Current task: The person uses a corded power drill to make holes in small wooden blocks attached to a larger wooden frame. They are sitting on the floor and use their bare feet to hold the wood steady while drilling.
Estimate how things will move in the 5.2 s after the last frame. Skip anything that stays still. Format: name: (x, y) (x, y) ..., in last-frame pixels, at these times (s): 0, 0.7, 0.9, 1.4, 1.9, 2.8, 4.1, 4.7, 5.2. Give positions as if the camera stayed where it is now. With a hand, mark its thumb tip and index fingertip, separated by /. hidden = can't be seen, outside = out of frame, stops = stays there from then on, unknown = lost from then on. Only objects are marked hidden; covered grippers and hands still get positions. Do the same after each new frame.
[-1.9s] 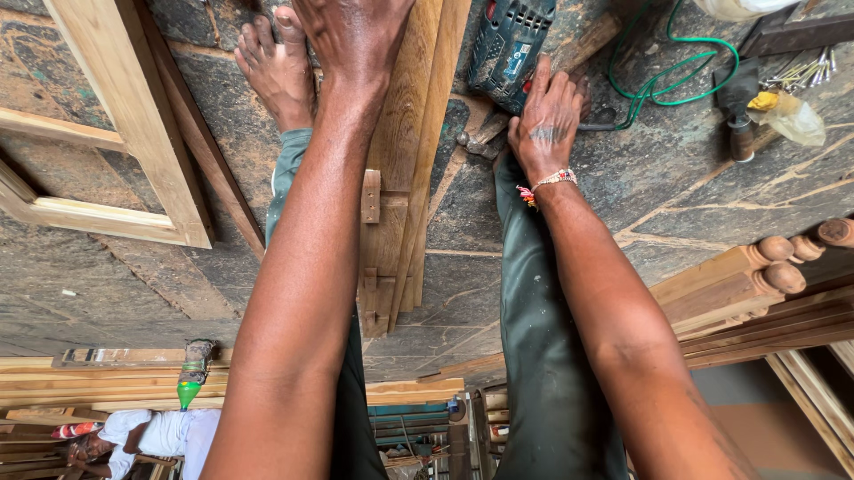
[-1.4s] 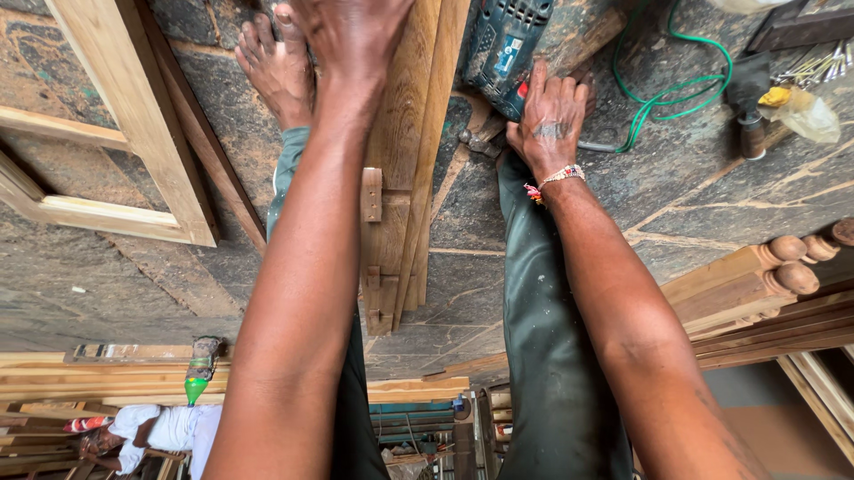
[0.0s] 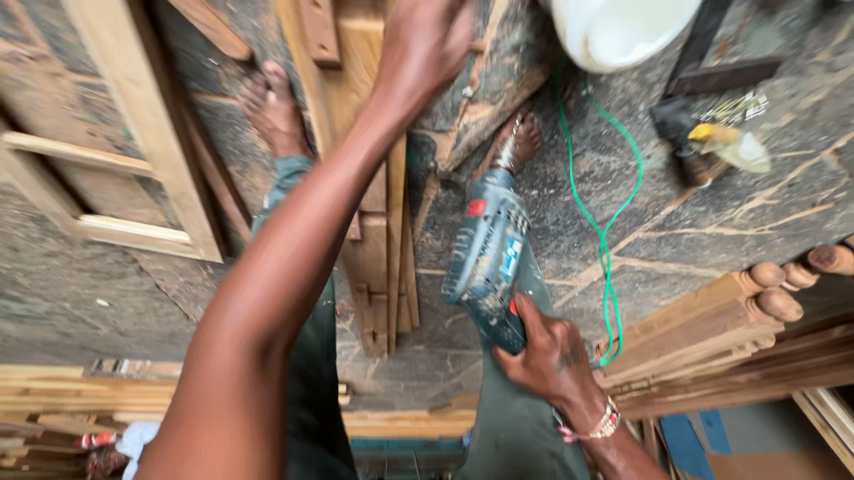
blue corded power drill: (488, 251) (331, 450) (305, 459) (275, 472) (252, 456) (227, 383) (306, 142) (325, 125) (305, 101)
small metal screw: hidden (263, 165) (260, 178) (289, 159) (314, 127) (277, 59) outside hidden hidden
right hand: (500, 348)/(513, 296) outside outside outside outside outside/(277, 473) (296, 305)/(314, 240) (301, 255)/(333, 229) (317, 239)/(349, 199)

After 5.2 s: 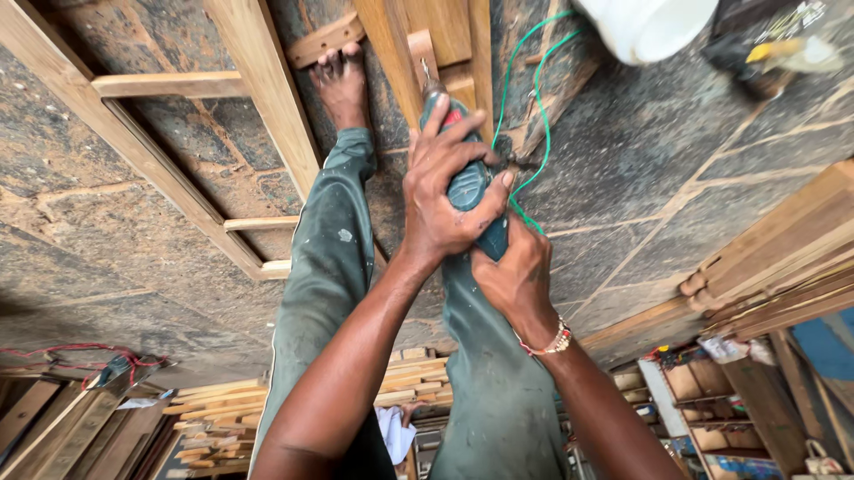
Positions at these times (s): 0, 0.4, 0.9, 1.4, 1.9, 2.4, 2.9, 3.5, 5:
blue corded power drill: (460, 163) (453, 165) (453, 163) (451, 158) (450, 155) (449, 151) (448, 147) (444, 147) (475, 212)
left hand: (502, 181)/(487, 159) (486, 186)/(476, 169) (483, 184)/(474, 166) (481, 175)/(473, 158) (476, 169)/(469, 152) (475, 164)/(469, 147) (475, 160)/(468, 143) (469, 160)/(463, 143) (387, 126)/(403, 93)
right hand: (479, 242)/(491, 212) (473, 240)/(488, 223) (472, 237)/(486, 225) (476, 233)/(493, 219) (477, 224)/(491, 208) (481, 219)/(495, 204) (481, 215)/(495, 200) (470, 219)/(489, 202) (447, 253)/(452, 251)

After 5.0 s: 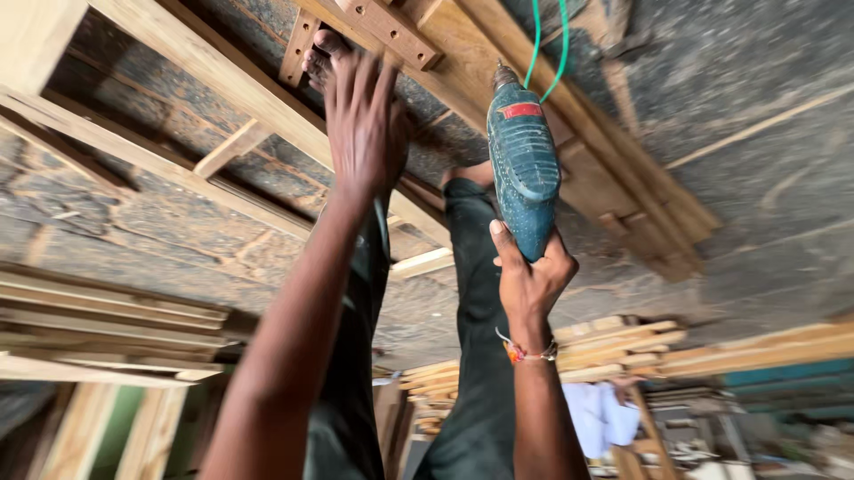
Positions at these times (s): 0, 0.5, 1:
blue corded power drill: (522, 157) (490, 168) (493, 152)
right hand: (495, 223)/(510, 216) (467, 228)/(485, 226) (471, 213)/(484, 224)

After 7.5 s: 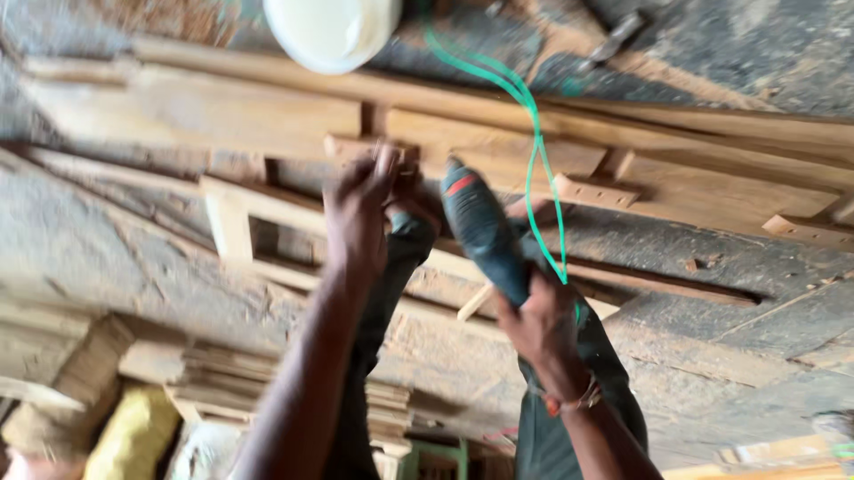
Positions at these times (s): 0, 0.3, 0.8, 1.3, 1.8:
blue corded power drill: (480, 227) (496, 308) (488, 367) (515, 399) (513, 380)
small metal screw: hidden hidden (407, 223) (409, 241) (432, 213)
left hand: (394, 164)/(403, 158) (401, 226)/(405, 216) (408, 233)/(414, 224) (418, 249)/(422, 245) (431, 231)/(450, 220)
right hand: (494, 287)/(511, 275) (507, 374)/(531, 365) (511, 443)/(528, 422) outside/(567, 460) (535, 471)/(557, 453)

